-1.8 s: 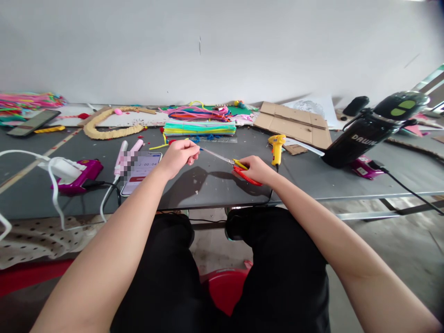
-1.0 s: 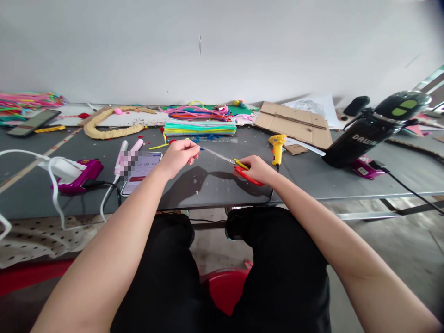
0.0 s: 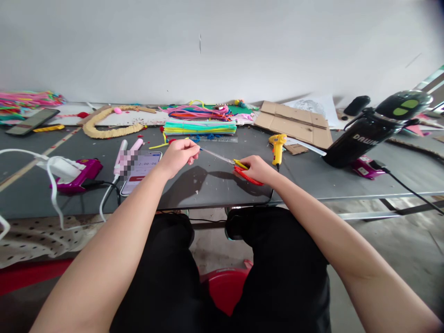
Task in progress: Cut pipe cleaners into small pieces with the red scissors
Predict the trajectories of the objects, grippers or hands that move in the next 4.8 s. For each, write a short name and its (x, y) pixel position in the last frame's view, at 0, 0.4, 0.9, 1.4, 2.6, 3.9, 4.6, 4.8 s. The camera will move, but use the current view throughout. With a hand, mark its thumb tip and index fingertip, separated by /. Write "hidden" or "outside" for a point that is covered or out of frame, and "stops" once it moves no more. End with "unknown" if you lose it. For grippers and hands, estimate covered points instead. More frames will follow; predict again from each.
red and yellow scissors: (232, 163) (233, 163) (234, 163) (237, 159) (236, 160) (242, 152) (230, 158) (227, 159)
small blue pipe cleaner piece: (201, 149) (203, 150) (203, 150) (200, 148) hidden hidden (193, 133) (195, 132)
left hand: (201, 150)/(197, 155) (202, 150)/(198, 155) (202, 150)/(198, 156) (200, 149)/(197, 154) (187, 144)/(183, 150) (198, 141)/(195, 139) (192, 123)/(190, 139) (192, 121)/(193, 138)
right hand: (235, 172)/(246, 174) (236, 172)/(246, 175) (238, 170)/(246, 173) (236, 169)/(246, 173) (235, 169)/(249, 172) (236, 162)/(247, 168) (226, 170)/(242, 171) (222, 169)/(238, 172)

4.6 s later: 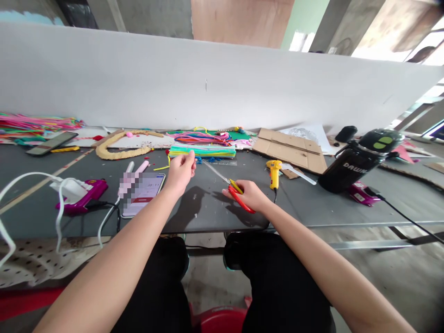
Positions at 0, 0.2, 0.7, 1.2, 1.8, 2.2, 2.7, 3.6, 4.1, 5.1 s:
small blue pipe cleaner piece: (196, 159) (198, 159) (202, 158) (202, 157) (201, 157) (202, 157) (204, 157) (205, 157) (204, 159) (211, 155)
left hand: (195, 151)/(193, 164) (196, 150)/(196, 163) (199, 150)/(199, 165) (202, 150)/(201, 164) (200, 149)/(200, 164) (202, 150)/(201, 164) (202, 152)/(200, 166) (204, 153)/(202, 166) (202, 151)/(204, 165) (211, 153)/(210, 161)
right hand: (225, 194)/(240, 196) (221, 193)/(236, 196) (220, 192)/(234, 195) (219, 191)/(234, 196) (221, 193)/(237, 196) (220, 193)/(235, 197) (224, 191)/(238, 194) (223, 192)/(236, 197) (224, 190)/(239, 196) (230, 187)/(240, 194)

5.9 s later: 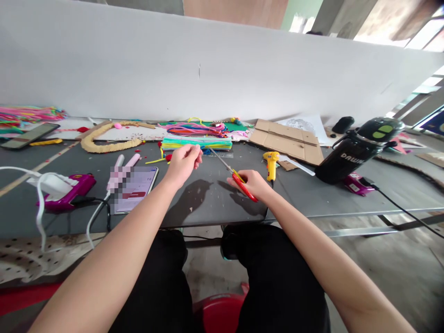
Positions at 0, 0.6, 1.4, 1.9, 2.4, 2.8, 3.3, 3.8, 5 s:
red and yellow scissors: (232, 171) (230, 179) (229, 180) (229, 180) (231, 177) stops
small blue pipe cleaner piece: (203, 149) (194, 169) (198, 169) (199, 170) (197, 166) (198, 165) stops
left hand: (201, 146)/(201, 156) (194, 167)/(191, 172) (198, 169)/(194, 174) (199, 168)/(195, 174) (196, 164)/(193, 171) (197, 164)/(193, 172) (197, 165)/(193, 172) (197, 162)/(191, 171) (198, 161)/(192, 172)

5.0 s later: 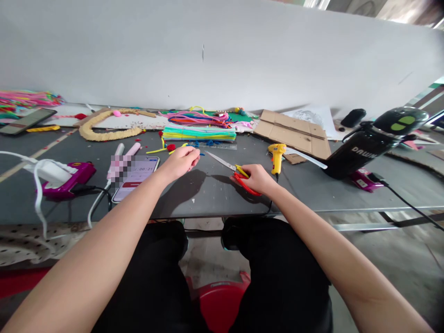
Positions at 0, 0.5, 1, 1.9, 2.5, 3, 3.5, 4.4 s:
small blue pipe cleaner piece: (202, 154) (202, 154) (202, 154) (202, 155) (202, 154) (201, 155) (201, 155) (196, 146)
left hand: (201, 151)/(195, 162) (202, 152)/(195, 163) (201, 152)/(195, 164) (200, 151)/(194, 163) (200, 151)/(193, 163) (199, 153)/(193, 164) (200, 152)/(194, 164) (194, 144)/(193, 154)

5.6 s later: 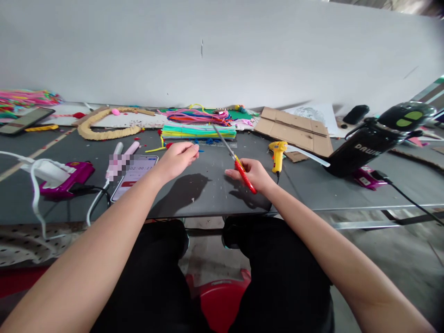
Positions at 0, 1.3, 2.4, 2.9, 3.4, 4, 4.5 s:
red and yellow scissors: (235, 158) (243, 132) (232, 172) stops
small blue pipe cleaner piece: (201, 151) (208, 150) (191, 160) (192, 165) stops
left hand: (200, 147)/(196, 158) (207, 148)/(201, 162) (189, 159)/(178, 171) (192, 164)/(181, 176) stops
right hand: (226, 175)/(237, 174) (216, 155)/(232, 151) (231, 186)/(246, 180) stops

